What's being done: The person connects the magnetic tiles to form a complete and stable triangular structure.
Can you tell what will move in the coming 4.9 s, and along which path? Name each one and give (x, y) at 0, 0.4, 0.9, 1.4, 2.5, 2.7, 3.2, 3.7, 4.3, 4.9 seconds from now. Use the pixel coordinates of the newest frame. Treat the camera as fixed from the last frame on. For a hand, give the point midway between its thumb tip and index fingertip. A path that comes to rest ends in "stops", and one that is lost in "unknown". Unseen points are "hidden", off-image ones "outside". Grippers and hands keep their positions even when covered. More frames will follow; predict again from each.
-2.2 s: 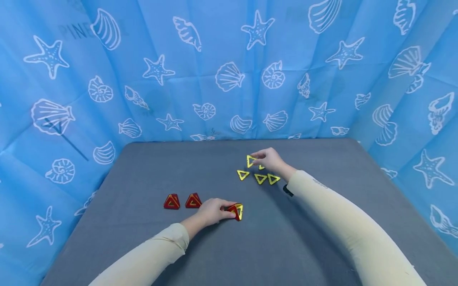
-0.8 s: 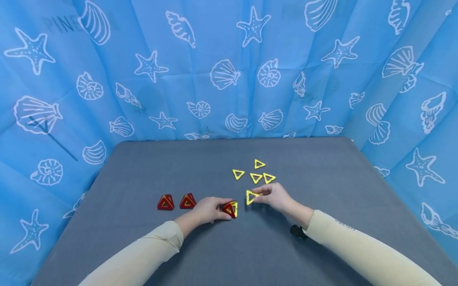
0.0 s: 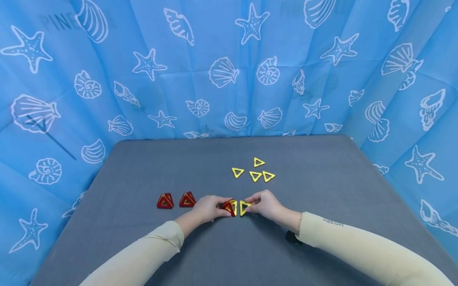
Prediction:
yellow and red triangular tile: (244, 207) (242, 208) (240, 207) (238, 207) stops
right hand: (250, 207) (247, 207) (247, 206) (243, 205) (240, 205) (240, 205) (242, 206) (243, 207) (243, 209) (244, 203)

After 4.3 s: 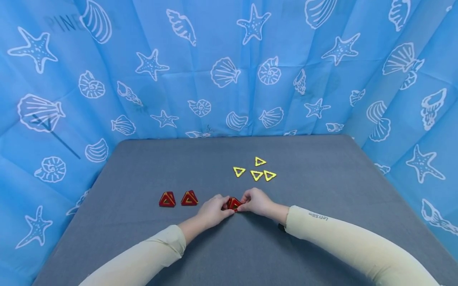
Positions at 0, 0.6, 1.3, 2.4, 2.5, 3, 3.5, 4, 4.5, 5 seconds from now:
red magnetic tile pyramid: (233, 204) (235, 205) (235, 206) (230, 201) (228, 201) (218, 197) (215, 196) stops
left hand: (236, 205) (237, 205) (237, 205) (233, 201) (231, 200) (221, 196) (218, 195) (217, 196) (217, 196) (235, 192)
right hand: (245, 208) (245, 202) (247, 207) (236, 204) (234, 202) (222, 198) (219, 197) (218, 197) (223, 196) (249, 186)

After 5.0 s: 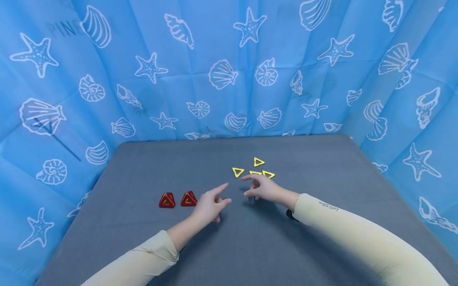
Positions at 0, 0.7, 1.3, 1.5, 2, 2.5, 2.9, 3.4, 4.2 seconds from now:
yellow and red triangular tile: (238, 172) (238, 172) (239, 171) (240, 171) (243, 176) (246, 179) (246, 180) (247, 182) (253, 195)
left hand: (234, 191) (250, 179) (248, 169) (248, 169) (253, 183) (254, 182) (254, 180) (253, 182) (261, 200)
right hand: (248, 186) (271, 174) stops

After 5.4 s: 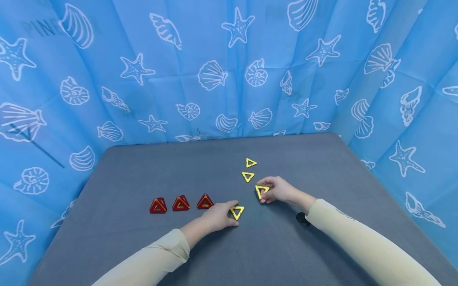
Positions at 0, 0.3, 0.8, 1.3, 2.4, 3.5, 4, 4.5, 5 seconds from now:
yellow and red triangular tile: (262, 191) (258, 199) (250, 207) (249, 207) (241, 203) stops
right hand: (263, 191) (260, 199) (253, 207) (252, 208) (248, 198) (253, 181) stops

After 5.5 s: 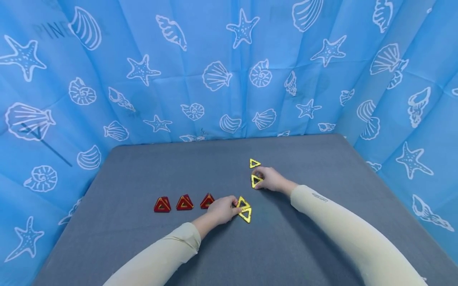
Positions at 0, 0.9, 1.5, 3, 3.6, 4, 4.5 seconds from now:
yellow and red triangular tile: (245, 214) (246, 211) (247, 210) stops
yellow and red triangular tile: (255, 180) (258, 202) (256, 208) (253, 200) (250, 199) stops
right hand: (257, 181) (259, 203) (258, 210) (258, 199) (255, 199) stops

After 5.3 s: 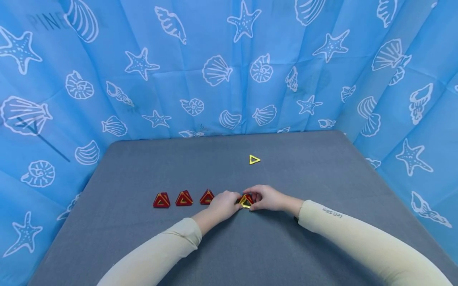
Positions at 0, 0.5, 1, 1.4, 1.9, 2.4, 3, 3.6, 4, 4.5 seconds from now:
right hand: (251, 200) (250, 200) (248, 198) (248, 196) (248, 197) (247, 197) (250, 197) (253, 191) (260, 178) (258, 161)

